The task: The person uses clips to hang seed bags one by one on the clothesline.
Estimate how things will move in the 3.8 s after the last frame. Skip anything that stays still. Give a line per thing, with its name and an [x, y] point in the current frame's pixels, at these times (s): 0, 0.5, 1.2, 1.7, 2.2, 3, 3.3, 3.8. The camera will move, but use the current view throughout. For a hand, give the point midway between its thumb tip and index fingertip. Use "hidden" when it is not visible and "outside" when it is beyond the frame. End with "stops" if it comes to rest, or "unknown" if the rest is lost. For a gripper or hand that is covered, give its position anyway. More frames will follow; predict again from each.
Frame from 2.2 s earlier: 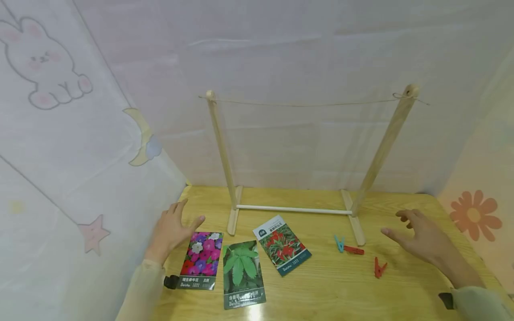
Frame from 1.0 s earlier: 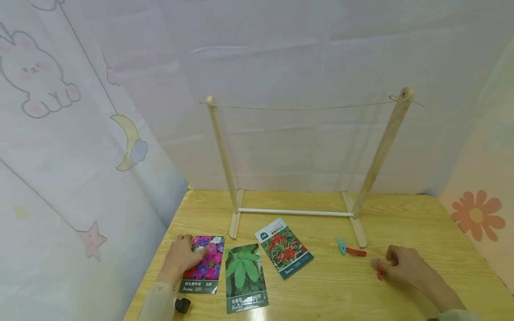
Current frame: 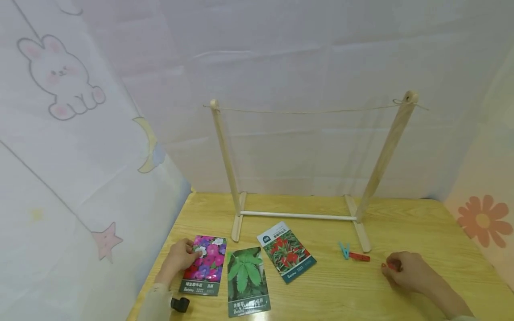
pink and purple flower seed bag: [204, 265] [204, 261] [206, 252] [211, 244] [218, 238] [228, 225] [231, 218] [236, 208]
red clip: [391, 267] [386, 261] [375, 244] [365, 234] [349, 228] [337, 213] [332, 205] [323, 191]
left hand: [201, 251] [197, 246] [197, 238] [201, 233] [207, 227] [217, 212] [219, 206] [224, 196]
right hand: [390, 269] [389, 256] [378, 239] [366, 229] [353, 225] [342, 210] [336, 204] [326, 193]

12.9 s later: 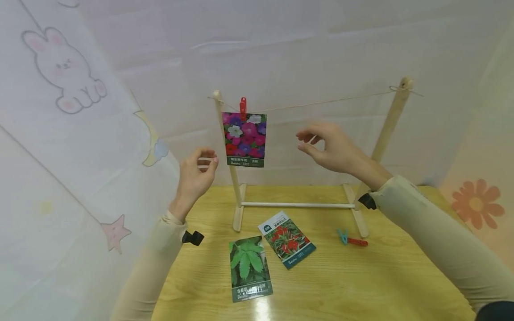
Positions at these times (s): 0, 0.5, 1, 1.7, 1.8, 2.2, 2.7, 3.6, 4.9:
left hand: [221, 156] [225, 163] [225, 172] [226, 185] [225, 187] [227, 196] [228, 210] [233, 232] [243, 259]
right hand: [302, 142] [326, 154] [343, 163] [359, 182] [358, 185] [361, 195] [362, 207] [362, 226] [359, 246]

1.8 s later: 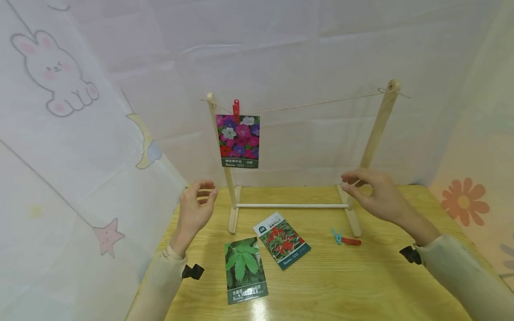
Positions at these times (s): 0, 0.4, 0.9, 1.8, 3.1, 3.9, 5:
left hand: [220, 188] [222, 197] [223, 211] [229, 232] [239, 259] [237, 257] [230, 251]
right hand: [349, 184] [353, 194] [354, 206] [354, 224] [352, 244] [352, 248] [355, 231]

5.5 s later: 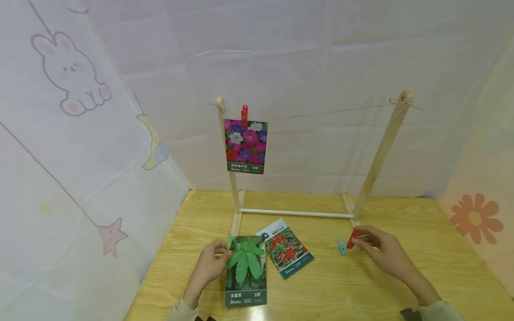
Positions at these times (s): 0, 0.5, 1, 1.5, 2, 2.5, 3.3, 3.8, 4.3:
green leaf seed bag: [246, 270] [249, 256] [258, 238] [265, 228] [271, 221] [275, 215] [281, 208] [287, 202] [287, 193]
red clip: [353, 239] [353, 231] [353, 221] [352, 213] [348, 207] [346, 199] [347, 186] [347, 179] [346, 169]
left hand: [236, 251] [241, 240] [250, 225] [256, 215] [262, 208] [266, 204] [271, 197] [277, 192] [278, 185]
right hand: [359, 237] [361, 229] [361, 219] [360, 213] [355, 205] [353, 199] [354, 188] [355, 179] [354, 169]

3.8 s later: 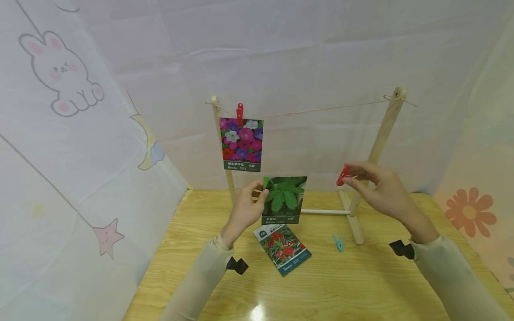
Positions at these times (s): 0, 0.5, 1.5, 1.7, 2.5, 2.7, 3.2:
green leaf seed bag: [284, 200] [284, 191] [285, 170] [284, 168] [290, 162] [291, 161] [290, 157]
red clip: [343, 176] [342, 166] [335, 135] [331, 131] [320, 114] [317, 112] [314, 109]
left hand: [273, 190] [275, 183] [273, 161] [273, 159] [278, 152] [280, 151] [280, 147]
right hand: [351, 176] [350, 166] [342, 132] [338, 126] [328, 108] [326, 104] [322, 101]

